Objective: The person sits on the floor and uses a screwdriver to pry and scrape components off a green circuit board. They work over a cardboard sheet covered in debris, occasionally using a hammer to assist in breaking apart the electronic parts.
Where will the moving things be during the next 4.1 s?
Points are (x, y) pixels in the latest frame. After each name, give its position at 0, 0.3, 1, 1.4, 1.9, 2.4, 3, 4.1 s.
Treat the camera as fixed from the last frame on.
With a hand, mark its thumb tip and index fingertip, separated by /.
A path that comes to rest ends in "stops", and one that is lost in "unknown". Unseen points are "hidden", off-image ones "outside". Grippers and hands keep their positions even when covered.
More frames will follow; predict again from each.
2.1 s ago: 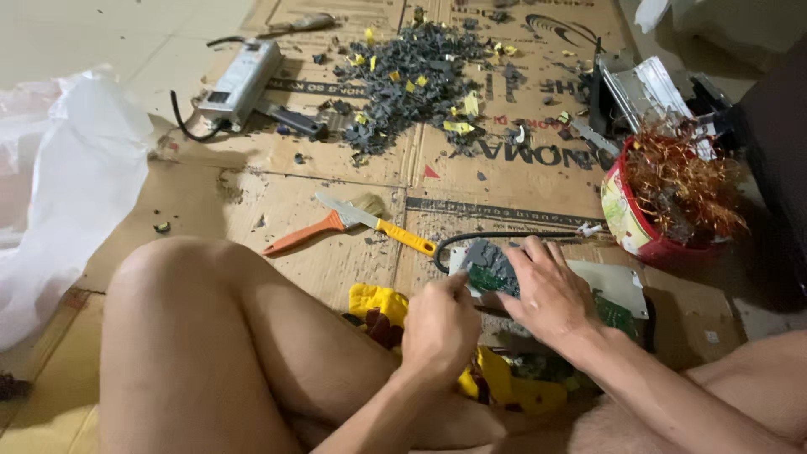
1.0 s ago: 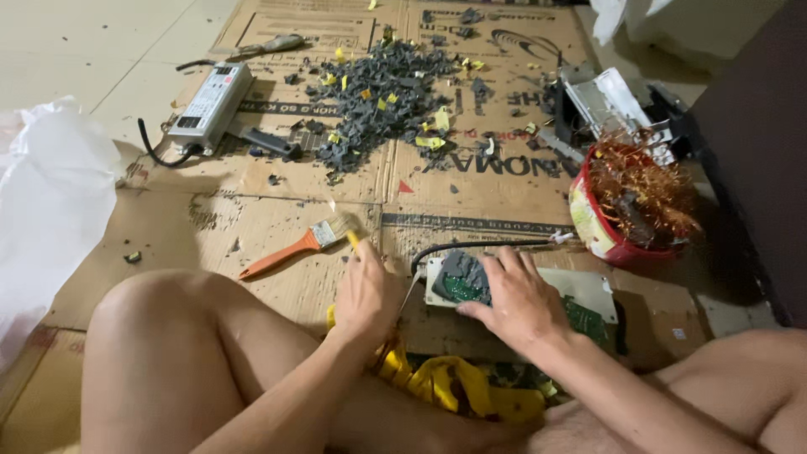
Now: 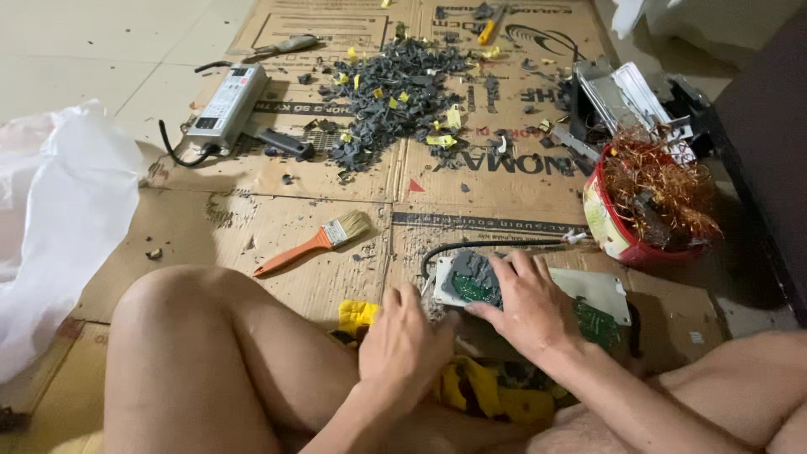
screwdriver with amber handle: (426, 293) (423, 295) (447, 347) (464, 384) (434, 308) (444, 323) (456, 340) (454, 344)
left hand: (458, 312)/(413, 295) (399, 323)/(399, 305) (445, 327)/(453, 284) (473, 303)/(479, 288) (458, 305)/(462, 296) (433, 331)/(445, 317) (428, 335)/(440, 319) (361, 269)/(372, 246)
right hand: (468, 307)/(491, 254) (478, 312)/(483, 260) (485, 315)/(497, 260) (498, 315)/(501, 268) (479, 297)/(499, 261) (483, 268)/(497, 251) (491, 318)/(505, 262) (494, 316)/(505, 267)

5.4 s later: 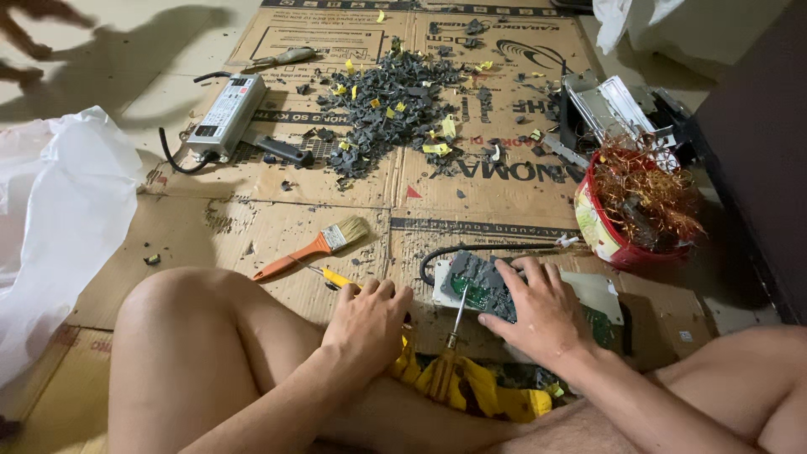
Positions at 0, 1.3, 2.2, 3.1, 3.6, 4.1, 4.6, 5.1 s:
screwdriver with amber handle: (450, 346) (450, 346) (450, 346) (450, 346) (464, 325) hidden hidden hidden
yellow-handled utility knife: (333, 276) (359, 249) (364, 254) (372, 266) stops
left hand: (388, 331)/(407, 292) (386, 319)/(398, 301) (401, 327)/(405, 303) (465, 290)/(450, 275) (449, 332)/(435, 318) (434, 318)/(432, 312) (460, 334)/(462, 322) (465, 324)/(465, 337)
right hand: (481, 319)/(498, 262) (486, 320)/(501, 266) (485, 318)/(500, 265) (488, 317)/(508, 267) (500, 167)/(502, 140) (498, 329)/(512, 268) (508, 323)/(510, 265) (495, 331)/(508, 270)

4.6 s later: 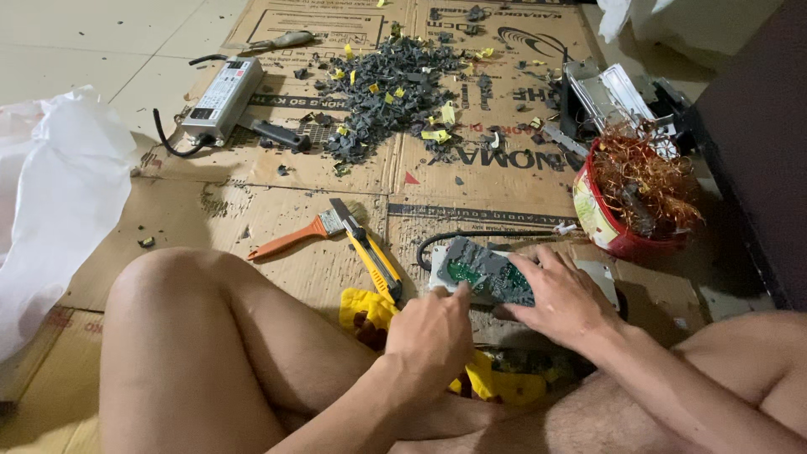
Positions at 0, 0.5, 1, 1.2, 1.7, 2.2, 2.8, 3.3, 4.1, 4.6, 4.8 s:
left hand: (455, 319)/(458, 307) (460, 308)/(460, 322) (457, 307)/(465, 300) (455, 307)/(468, 292) (470, 312)/(465, 293) (476, 300)/(470, 289) (486, 286)/(489, 278) (470, 279)/(476, 278) (465, 300)/(470, 298) (470, 294)/(478, 295) (473, 295)/(476, 290)
right hand: (503, 310)/(507, 253) (491, 318)/(504, 257) (499, 300)/(506, 253) (497, 305)/(505, 254) (488, 306)/(502, 252) (548, 285)/(506, 254) (526, 300)/(509, 260) (532, 286)/(509, 261) (489, 256)/(493, 247) (529, 283)/(513, 257) (534, 283)/(514, 256)

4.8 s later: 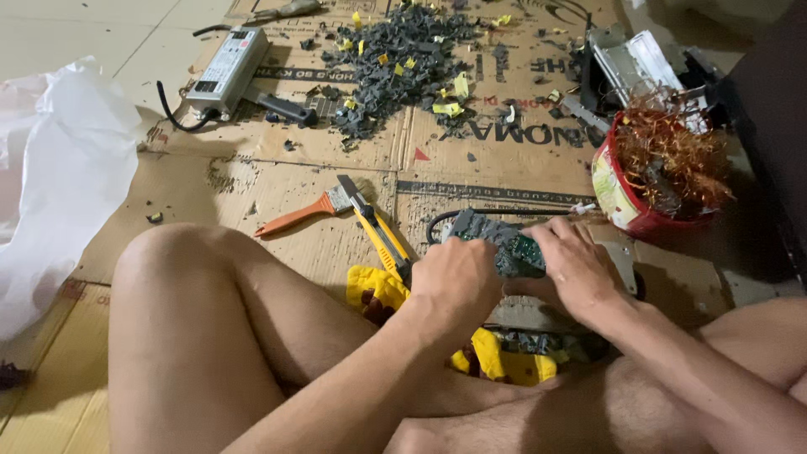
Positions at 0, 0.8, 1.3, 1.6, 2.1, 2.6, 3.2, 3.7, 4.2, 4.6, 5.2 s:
screwdriver with amber handle: hidden hidden hidden hidden hidden hidden hidden (478, 290) (475, 264) (474, 260) (477, 256)
left hand: (485, 275)/(487, 270) (488, 273)/(483, 278) (497, 245)/(497, 251) (484, 275)/(484, 276) (472, 284)/(482, 278) (507, 266)/(511, 261) (478, 284)/(490, 258) (471, 310)/(458, 307) (472, 284)/(465, 294) (479, 270)/(461, 294) (481, 276)/(461, 293)
right hand: (548, 263)/(527, 235) (546, 263)/(520, 243) (525, 258)/(526, 232) (535, 278)/(528, 242) (570, 273)/(523, 233) (554, 263)/(532, 241) (534, 286)/(527, 236) (517, 282)/(531, 236) (493, 253)/(503, 217) (496, 241)/(504, 225) (513, 238)/(513, 239)

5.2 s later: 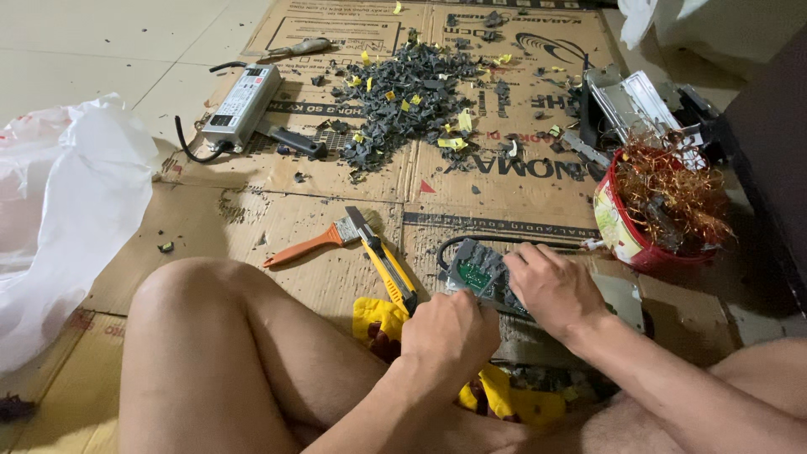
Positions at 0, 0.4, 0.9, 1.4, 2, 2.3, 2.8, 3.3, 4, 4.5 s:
left hand: (487, 311)/(467, 327) (489, 308)/(469, 328) (488, 312)/(467, 331) (481, 313)/(477, 315) (495, 318)/(492, 289) (508, 312)/(508, 303) (496, 310)/(502, 310) (508, 302)/(515, 302) (491, 302)/(495, 291) (503, 267)/(502, 277)
right hand: (518, 271)/(517, 272) (504, 274)/(509, 264) (505, 279)/(512, 262) (542, 316)/(528, 257) (506, 314)/(526, 264) (541, 301)/(524, 266) (549, 290)/(526, 272) (549, 296)/(531, 269) (506, 312)/(527, 265) (508, 323)/(525, 278)

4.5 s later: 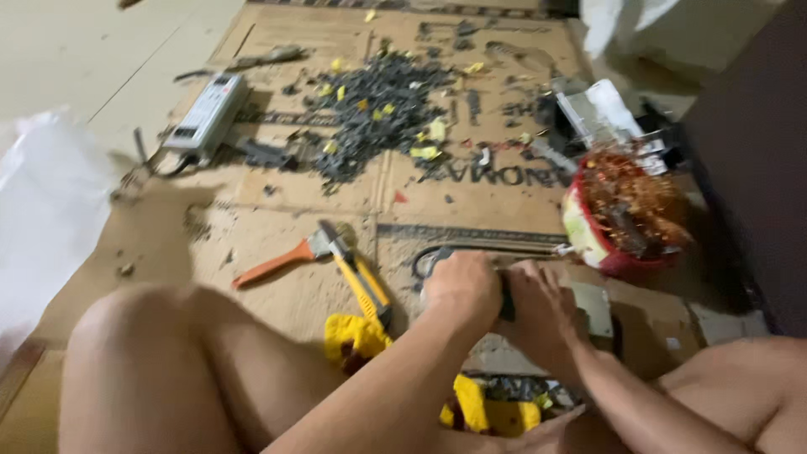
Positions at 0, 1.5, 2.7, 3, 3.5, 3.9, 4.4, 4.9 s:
left hand: (481, 275)/(481, 285) (473, 318)/(481, 307) (487, 291)/(481, 299) (460, 307)/(456, 315) (449, 321)/(456, 324) (463, 324)/(474, 310) (470, 315)/(463, 309) (466, 314)/(461, 322)
right hand: (489, 329)/(505, 284) (493, 317)/(509, 272) (490, 323)/(504, 287) (481, 281)/(495, 267) (499, 260)/(503, 264) (504, 310)/(502, 278) (512, 298)/(498, 274) (486, 315)/(500, 274)

